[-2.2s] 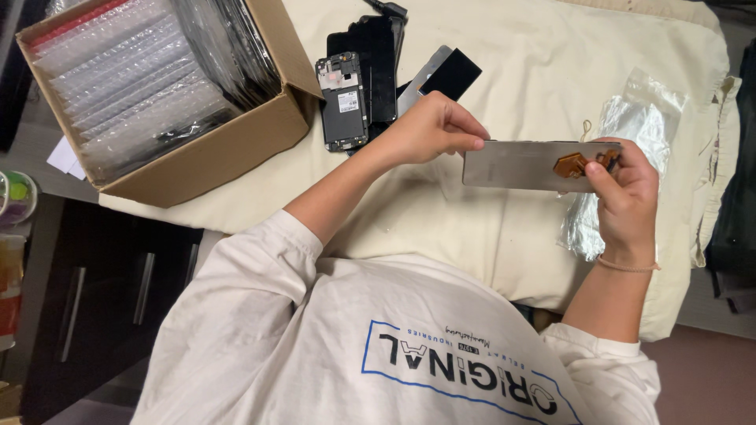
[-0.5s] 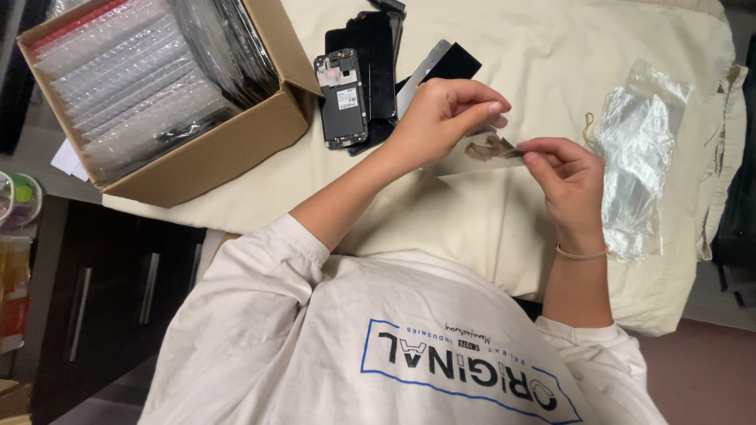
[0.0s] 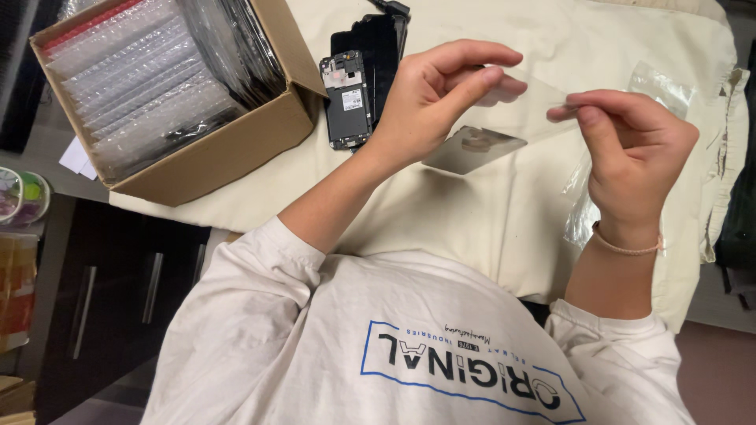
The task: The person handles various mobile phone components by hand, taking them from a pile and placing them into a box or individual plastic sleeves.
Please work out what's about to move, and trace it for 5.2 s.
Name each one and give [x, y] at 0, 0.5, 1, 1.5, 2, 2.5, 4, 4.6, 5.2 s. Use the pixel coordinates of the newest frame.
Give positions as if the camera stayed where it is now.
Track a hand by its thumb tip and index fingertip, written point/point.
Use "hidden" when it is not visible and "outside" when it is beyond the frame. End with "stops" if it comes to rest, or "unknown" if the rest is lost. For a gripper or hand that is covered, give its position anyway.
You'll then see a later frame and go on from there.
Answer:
silver-backed phone screen with orange flex cable: [475, 151] [473, 149] [471, 147] [466, 158] [460, 158] [425, 129] hidden hidden hidden
clear plastic sleeve: [510, 120] [550, 102] [512, 112] [468, 116] [462, 154] [432, 122] hidden hidden hidden
left hand: [497, 73]/[517, 61] [527, 172]/[495, 102] [470, 118]/[473, 113] [470, 138]/[455, 67] [456, 154]/[467, 143] [348, 98]/[347, 84] [253, 66]/[245, 44] [178, 38]/[176, 23] [285, 90]/[216, 12]
right hand: [583, 100]/[573, 103] [588, 81]/[577, 69] [507, 141]/[546, 88] [515, 125]/[529, 96] [473, 162]/[479, 142] [449, 121]/[457, 128] outside unknown

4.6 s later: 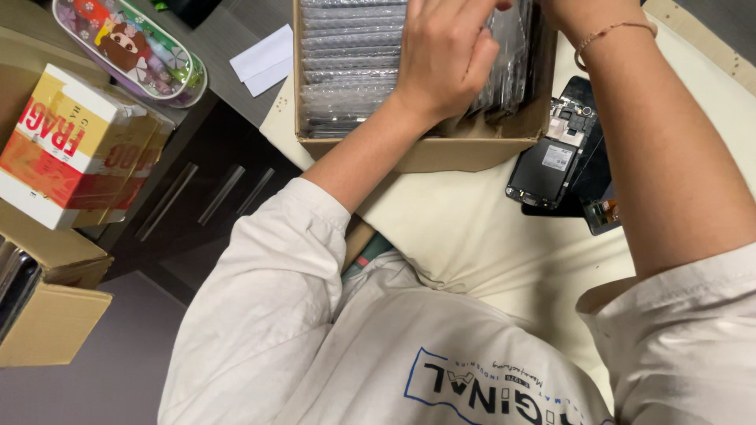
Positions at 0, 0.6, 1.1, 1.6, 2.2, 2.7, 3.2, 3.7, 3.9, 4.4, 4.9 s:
clear plastic sleeve: hidden hidden hidden [732, 367] outside [608, 274] [614, 283] [648, 310] [643, 316] [662, 257] [559, 302]
phone screen with black panel and orange flex cable: [608, 207] [608, 207] [608, 207] [608, 207] [608, 207] [608, 207] [608, 207] [608, 207] [608, 207] [608, 207] [650, 192]
left hand: [484, 37]/[495, 21] [510, 118]/[502, 4] [567, 155]/[588, 55] [623, 322]/[637, 290] [743, 353]/[731, 293] [591, 225]/[595, 200] [573, 225]/[573, 219] [592, 241]/[599, 237] [662, 314]/[725, 287] [711, 219]/[721, 208] [611, 289]/[620, 286]

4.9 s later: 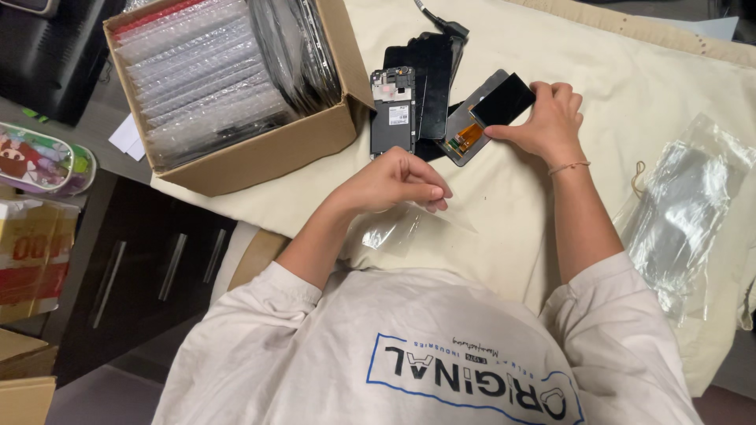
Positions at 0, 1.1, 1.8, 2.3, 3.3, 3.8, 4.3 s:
clear plastic sleeve: [408, 227] [408, 220] [423, 210] [443, 226] [500, 201] [513, 217] [490, 217]
phone screen with black panel and orange flex cable: [486, 116] [484, 115] [489, 122] [545, 158] [671, 162] [643, 168] [625, 178]
left hand: [440, 198]/[450, 193] [437, 183]/[448, 188] [440, 169]/[449, 177] [483, 215]/[489, 222] [528, 178]/[541, 163] [532, 195]/[553, 188] [536, 198]/[555, 198]
right hand: [485, 135]/[535, 89] [506, 102]/[522, 87] [507, 107]/[531, 107] [567, 164]/[578, 149] [700, 175]/[741, 137] [671, 179]/[704, 147] [659, 184]/[686, 148]

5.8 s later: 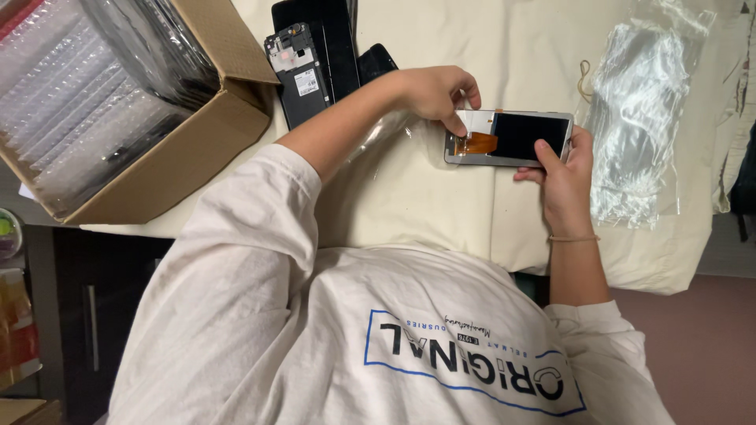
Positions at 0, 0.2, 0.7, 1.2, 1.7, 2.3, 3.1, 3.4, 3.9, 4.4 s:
clear plastic sleeve: [396, 142] [397, 145] [388, 127] [382, 133] [382, 133] [373, 132] [399, 143] [445, 141] [460, 126] [450, 137]
phone screen with black panel and orange flex cable: [509, 138] [501, 136] [496, 133] [496, 135] [496, 135] [495, 137] [494, 134] [515, 125] [507, 121] [468, 130]
left hand: [460, 134]/[476, 111] [455, 127]/[468, 115] [450, 94]/[460, 89] [449, 146]/[443, 145] [443, 135]/[437, 136] [447, 123]/[462, 108] [454, 140]/[456, 112] [463, 128]/[455, 120] [482, 122]/[478, 117] [494, 112]/[480, 111]
right hand: [540, 141]/[556, 130] [528, 141]/[555, 139] [471, 142]/[466, 135] [471, 146]/[468, 139] [469, 148]/[467, 140] [520, 138]/[560, 121] [529, 134]/[539, 115] [554, 124]/[568, 105] [552, 117]/[571, 92] [524, 124]/[515, 105]

